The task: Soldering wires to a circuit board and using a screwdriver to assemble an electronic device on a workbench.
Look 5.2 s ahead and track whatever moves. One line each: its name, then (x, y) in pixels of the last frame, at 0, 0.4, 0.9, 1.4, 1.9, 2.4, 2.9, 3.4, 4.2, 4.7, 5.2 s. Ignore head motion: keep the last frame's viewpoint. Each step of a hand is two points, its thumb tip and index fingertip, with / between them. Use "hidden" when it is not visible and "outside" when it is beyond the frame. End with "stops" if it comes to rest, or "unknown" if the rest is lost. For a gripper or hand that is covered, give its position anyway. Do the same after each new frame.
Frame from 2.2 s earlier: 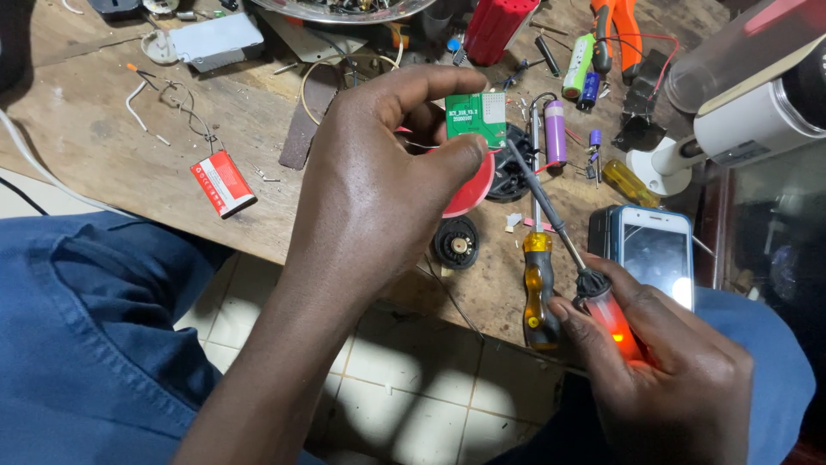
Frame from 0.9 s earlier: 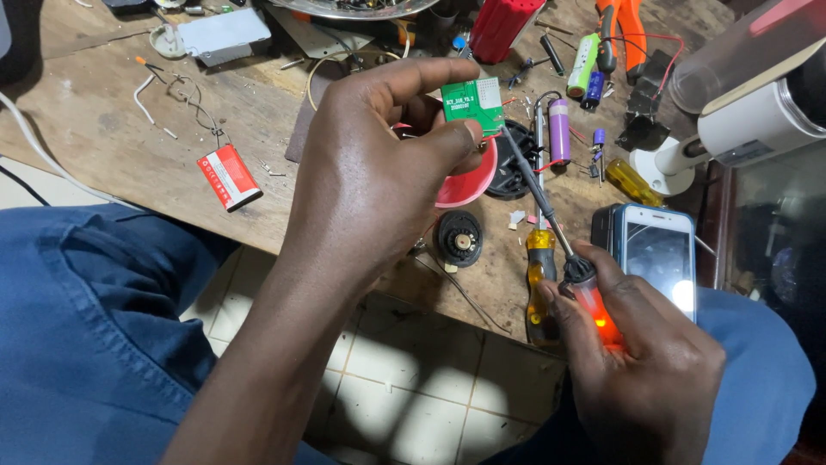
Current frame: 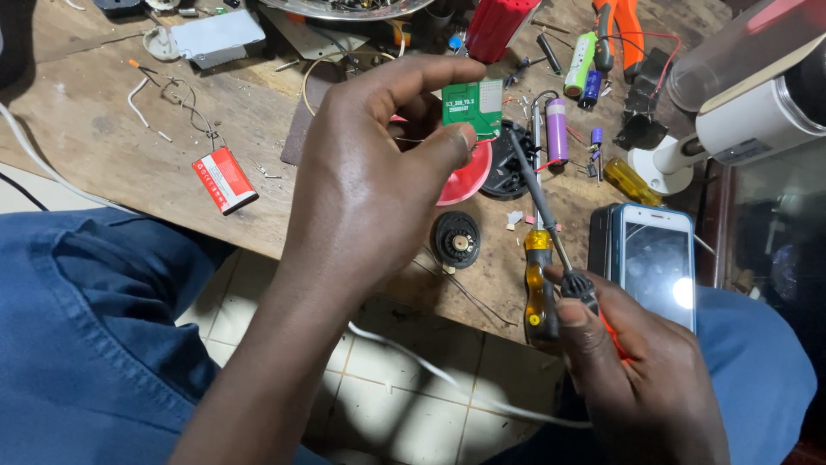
green circuit board: (472, 110) (478, 113) (481, 117) (488, 125) (482, 116) (487, 123) (490, 131) (484, 121) (479, 120) (482, 119) (486, 122)
left hand: (465, 130)/(489, 74) (462, 137)/(499, 78) (468, 137)/(499, 82) (474, 146)/(504, 95) (470, 140)/(498, 84) (471, 144)/(507, 92) (468, 156)/(508, 105) (467, 141)/(498, 87) (462, 139)/(495, 86) (466, 140)/(495, 85) (469, 145)/(499, 83)
right hand: (565, 302)/(554, 269) (578, 305)/(558, 281) (574, 304)/(556, 281) (563, 313)/(571, 275) (573, 314)/(553, 296) (569, 312)/(557, 321) (561, 315)/(556, 298) (566, 315)/(547, 309) (567, 318)/(552, 316) (564, 318)/(548, 299) (565, 317)/(551, 311)

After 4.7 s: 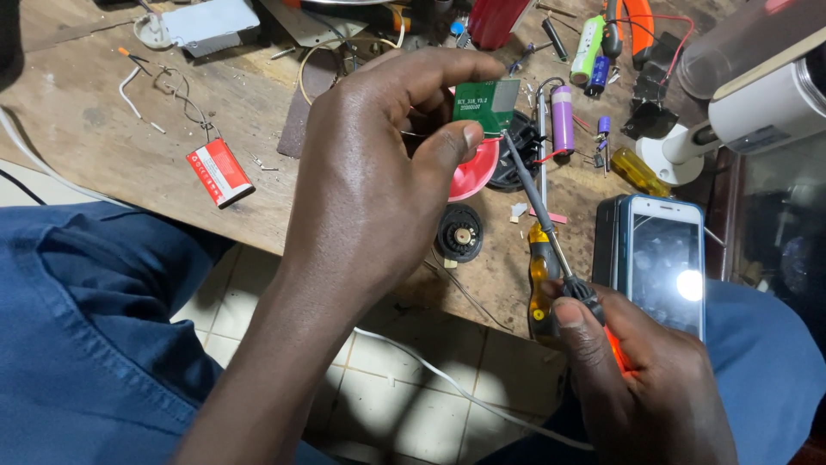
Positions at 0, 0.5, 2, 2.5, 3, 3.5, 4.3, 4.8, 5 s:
green circuit board: (485, 106) (489, 108) (474, 75) (479, 93) (481, 109) (466, 101) (432, 70) stops
soldering iron with glowing red handle: (578, 292) (578, 292) (577, 275) (636, 215) (595, 101) (589, 153) (611, 230) (606, 231) (604, 233)
left hand: (468, 128)/(498, 69) (471, 134)/(503, 67) (452, 58)/(467, 35) (475, 128)/(487, 72) (467, 147)/(488, 86) (463, 138)/(482, 57) (448, 101)/(434, 30) stops
right hand: (570, 313)/(553, 294) (570, 312)/(556, 306) (568, 290)/(535, 281) (603, 237)/(569, 220) (516, 139)/(540, 128) (579, 181)/(544, 188) (623, 251)/(604, 235) (620, 254)/(604, 234) (620, 253)/(601, 260)

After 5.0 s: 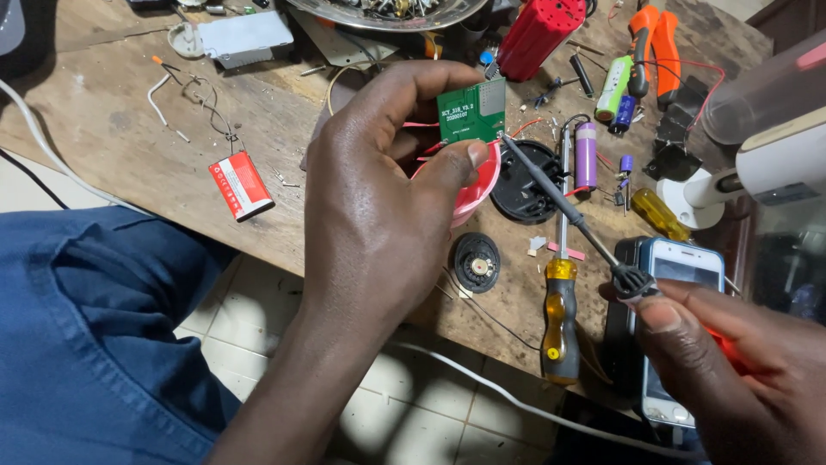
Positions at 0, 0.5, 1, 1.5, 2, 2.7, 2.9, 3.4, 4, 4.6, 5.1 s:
green circuit board: (472, 112) (477, 117) (483, 126) (485, 124) (485, 127) (488, 128) (491, 129) (492, 134) (488, 125) stops
soldering iron with glowing red handle: (630, 280) (631, 285) (632, 292) (635, 293) (631, 293) (621, 296) (617, 298) (611, 304) stops
left hand: (488, 143)/(479, 76) (486, 145)/(493, 86) (480, 156)/(501, 97) (492, 153)/(497, 90) (469, 152)/(495, 98) (486, 154)/(495, 97) (485, 159)/(501, 100) (483, 161)/(502, 102) (491, 150)/(496, 98) (478, 148)/(488, 93) (468, 157)/(494, 102)
right hand: (647, 305)/(624, 306) (653, 304)/(619, 320) (650, 304)/(642, 376) (653, 306)/(639, 374) (650, 302)/(627, 362) (617, 328)/(642, 259) (635, 373)/(629, 280) (624, 320)/(638, 382) (625, 321)/(641, 419) (625, 324)/(648, 421) (617, 323)/(671, 418)

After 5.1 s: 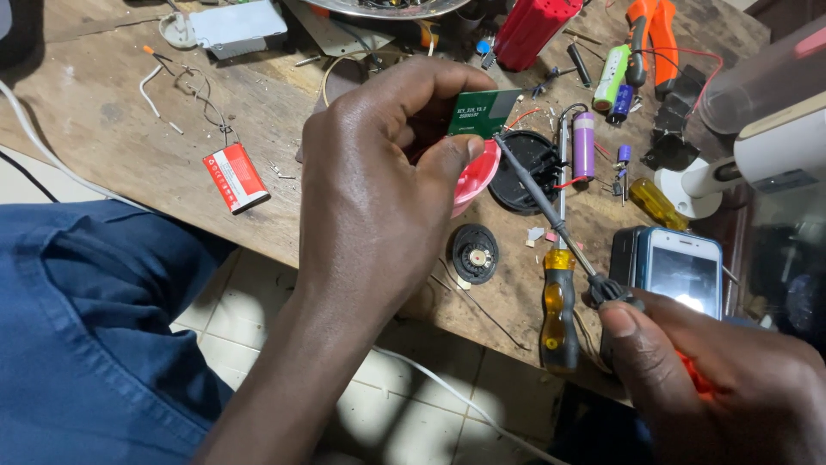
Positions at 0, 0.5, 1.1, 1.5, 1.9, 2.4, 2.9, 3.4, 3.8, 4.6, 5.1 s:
green circuit board: (483, 114) (486, 115) (470, 94) (484, 93) (506, 113) (492, 100) (490, 96) (489, 93) (481, 85) stops
soldering iron with glowing red handle: (607, 292) (602, 288) (607, 276) (615, 249) (612, 223) (708, 210) (723, 197) (704, 196) (692, 198) (672, 197) (668, 198)
pink round plastic housing: (475, 174) (475, 174) (475, 174) (475, 174) (475, 174) (475, 174) (475, 174) (475, 174) (458, 162) (452, 160) (452, 159)
red wire with small metal component: hidden hidden hidden (461, 144) (492, 180) (597, 215) (599, 185) (536, 211) stops
left hand: (466, 143)/(493, 86) (478, 143)/(500, 90) (479, 127)/(476, 51) (461, 100)/(489, 52) (485, 123)/(492, 97) (472, 111)/(481, 89) (482, 139)/(483, 52) (439, 130)/(452, 61) (455, 235)/(426, 200) (388, 218)/(399, 206) (440, 224)/(423, 213)
right hand: (617, 311)/(670, 404) (611, 311)/(668, 391) (618, 296)/(644, 379) (606, 272)/(621, 350) (520, 257)/(536, 240) (597, 277)/(640, 261) (619, 223)/(654, 237) (603, 224)/(639, 241) (586, 226)/(633, 254) (574, 226)/(618, 260) (571, 227)/(588, 255)

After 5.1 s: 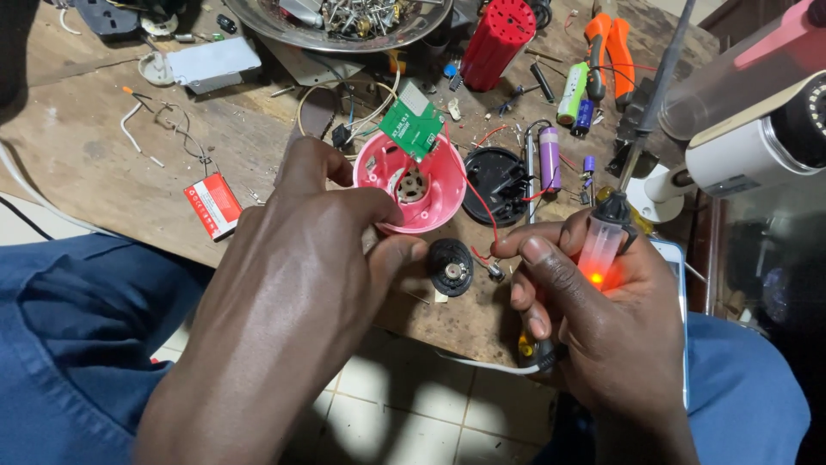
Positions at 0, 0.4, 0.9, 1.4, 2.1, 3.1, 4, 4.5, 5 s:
soldering iron with glowing red handle: (610, 211) (604, 213) (624, 210) (675, 206) (617, 155) (703, 229) (702, 256) (664, 247) (683, 229)
left hand: (405, 244)/(391, 233) (417, 236)/(407, 236) (412, 235)/(408, 227) (459, 247)/(443, 261) (482, 241)/(427, 282) (529, 253)/(544, 265) (531, 274)/(529, 296) (528, 253)/(509, 261) (546, 256)/(564, 237)
right hand: (527, 241)/(544, 267) (521, 241)/(506, 251) (541, 237)/(572, 254) (578, 223)/(579, 222) (559, 176)/(569, 161) (556, 284)/(628, 266) (545, 277)/(628, 285) (539, 267)/(606, 279) (565, 263)/(619, 268)

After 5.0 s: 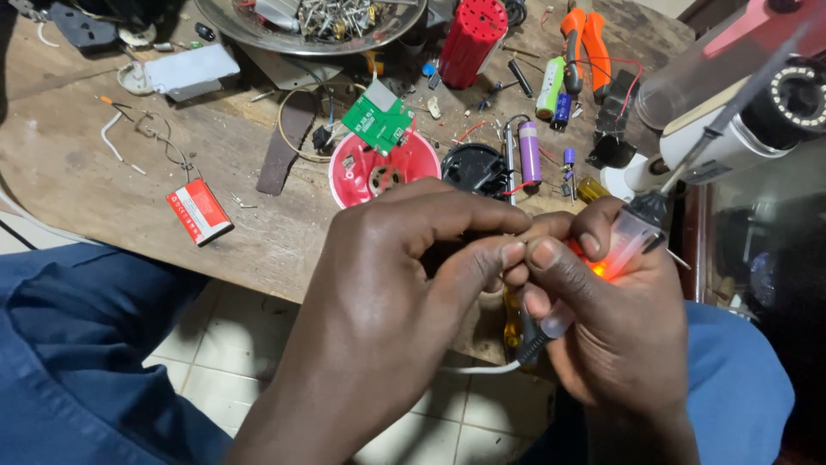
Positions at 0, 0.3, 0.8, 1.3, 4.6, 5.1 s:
soldering iron with glowing red handle: (647, 213) (641, 217) (671, 232) (674, 237) (728, 247) (679, 281)
left hand: (509, 243)/(528, 224) (529, 254)/(539, 246) (509, 256)/(515, 242) (509, 273)/(533, 263) unknown
right hand: (536, 252)/(589, 254) (549, 259)/(590, 264) (546, 255)/(611, 275) (545, 258)/(612, 281) (617, 281)/(603, 265) (552, 261)/(567, 250)

